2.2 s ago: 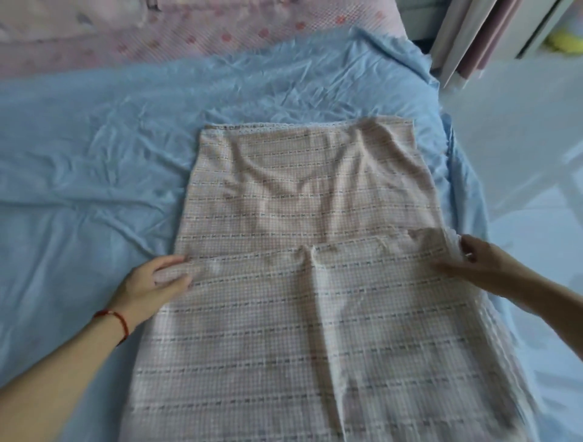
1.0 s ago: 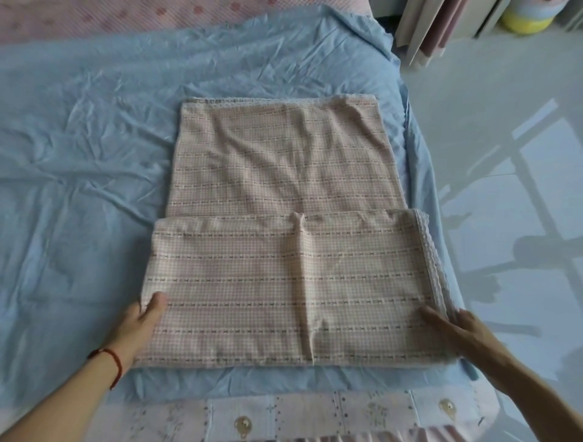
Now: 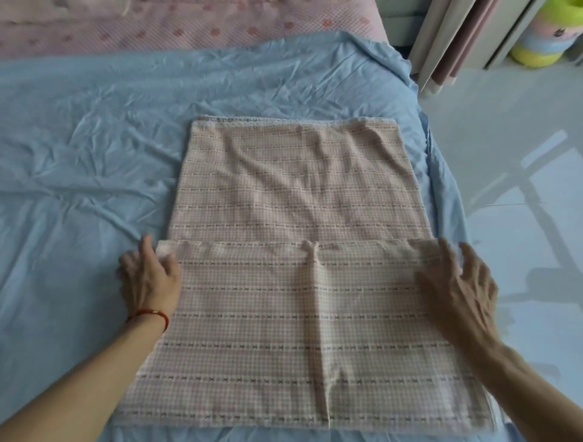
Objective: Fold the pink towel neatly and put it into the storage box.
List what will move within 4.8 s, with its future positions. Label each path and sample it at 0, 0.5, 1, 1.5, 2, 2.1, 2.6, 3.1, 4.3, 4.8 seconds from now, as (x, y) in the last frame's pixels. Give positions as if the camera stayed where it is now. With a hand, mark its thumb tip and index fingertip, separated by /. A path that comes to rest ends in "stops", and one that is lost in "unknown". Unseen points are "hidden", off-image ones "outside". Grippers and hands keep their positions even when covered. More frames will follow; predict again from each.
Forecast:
pink checked towel: (305, 269) (303, 263) (297, 269) (274, 327) (287, 235) (288, 243) (293, 234) (290, 236) (197, 183) (215, 235)
left hand: (171, 253)/(157, 239) (218, 378)/(208, 325) (117, 431)/(165, 386) outside (153, 153)/(153, 168) (165, 165)/(165, 177) (178, 172)/(170, 174) (281, 194)/(273, 170) (179, 177)/(206, 190) (178, 219)/(165, 223)
right hand: (421, 273)/(444, 243) (386, 404)/(389, 328) outside/(438, 382) (572, 430)/(578, 440) (410, 143)/(417, 160) (396, 152)/(405, 168) (390, 161)/(394, 176) (388, 198)/(412, 205) (176, 197)/(188, 173) (228, 217)/(249, 184)

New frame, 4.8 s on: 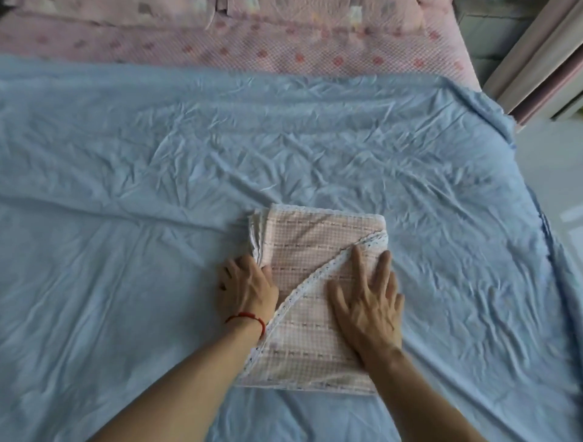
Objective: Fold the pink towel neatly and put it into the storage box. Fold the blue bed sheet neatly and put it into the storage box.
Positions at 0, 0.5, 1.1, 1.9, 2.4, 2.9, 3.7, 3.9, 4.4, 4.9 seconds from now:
pink checked towel: (314, 301) (314, 282) outside hidden hidden outside outside outside outside hidden
left hand: (267, 271)/(252, 272) (290, 260)/(260, 279) outside unknown
right hand: (333, 284)/(359, 248) (342, 284)/(363, 252) outside unknown

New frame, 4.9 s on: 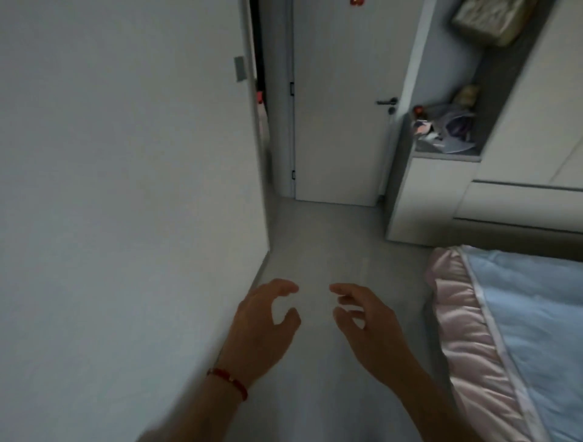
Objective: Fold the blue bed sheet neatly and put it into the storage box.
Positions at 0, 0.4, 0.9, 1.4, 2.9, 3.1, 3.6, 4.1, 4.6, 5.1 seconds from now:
blue bed sheet: (537, 328) (537, 328) (537, 328) (537, 328) (537, 328) (537, 328) (537, 328) (537, 328) outside outside
left hand: (297, 310)/(301, 289) (458, 226)/(455, 225) (466, 174)/(467, 175) (494, 171)/(497, 173) outside outside outside outside outside (535, 231)/(531, 241)
right hand: (336, 310)/(331, 287) (478, 253)/(483, 236) (493, 211)/(494, 202) (507, 194)/(508, 190) outside outside outside outside outside (494, 220)/(498, 221)

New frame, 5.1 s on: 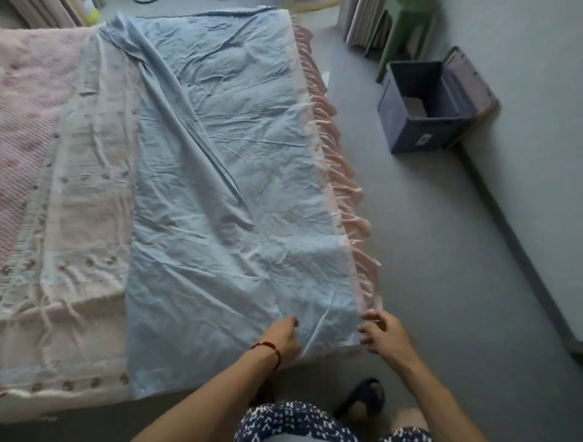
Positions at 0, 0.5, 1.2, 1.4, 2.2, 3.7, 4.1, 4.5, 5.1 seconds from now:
blue bed sheet: (232, 191) (177, 173) (177, 173) (177, 173) (177, 173) (223, 55) (217, 37) (217, 37) (215, 84)
left hand: (294, 336)/(295, 323) (436, 189)/(430, 172) (433, 9)/outside outside outside outside outside outside outside
right hand: (366, 330)/(362, 324) (497, 194)/(491, 188) (451, 30)/(447, 22) (416, 8)/(411, 1) outside outside outside outside (111, 10)/(107, 21)

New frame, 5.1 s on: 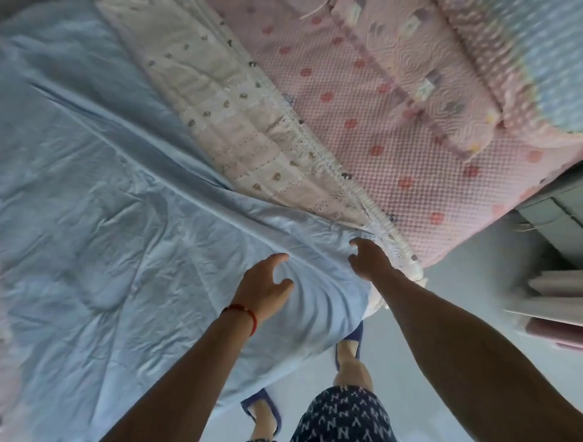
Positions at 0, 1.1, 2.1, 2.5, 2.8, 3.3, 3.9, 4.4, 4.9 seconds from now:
blue bed sheet: (137, 228) (117, 225) (106, 251) (151, 269) (169, 268) (178, 268) (186, 269) (184, 268) (177, 246)
left hand: (286, 282)/(287, 255) (202, 361)/(201, 363) outside outside outside (60, 438)/(58, 437) outside outside (46, 399)/(37, 403)
right hand: (353, 257)/(351, 240) (251, 424)/(239, 411) outside outside outside outside outside outside outside/(69, 432)

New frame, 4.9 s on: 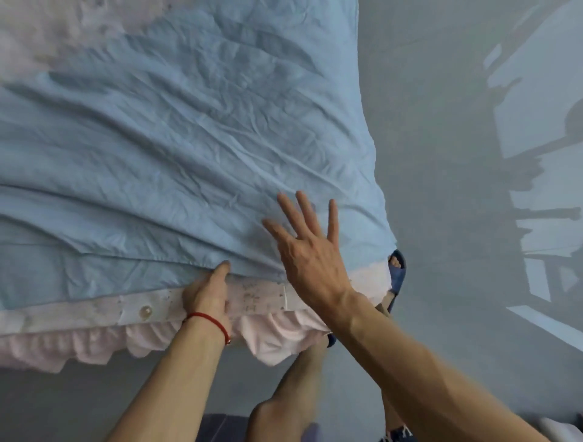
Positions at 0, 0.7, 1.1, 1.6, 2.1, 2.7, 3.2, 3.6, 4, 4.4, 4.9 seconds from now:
blue bed sheet: (173, 164) (124, 174) (107, 183) (66, 191) (54, 199) (54, 202) (57, 196) outside outside (6, 208) outside
left hand: (227, 258)/(227, 271) (161, 256)/(127, 239) (155, 275)/(118, 239) (81, 225)/(80, 237) (62, 287)/(73, 288) (66, 287)/(76, 296) (31, 278)/(34, 280) (16, 296)/(7, 267) (6, 297)/(12, 264) outside outside
right hand: (290, 246)/(270, 217) (251, 243)/(255, 209) (232, 245)/(246, 218) (120, 254)/(123, 259) (162, 274)/(171, 281) (161, 279)/(161, 305) (37, 279)/(44, 254) (29, 282)/(41, 237) (50, 277)/(60, 234) (51, 282)/(59, 241) outside

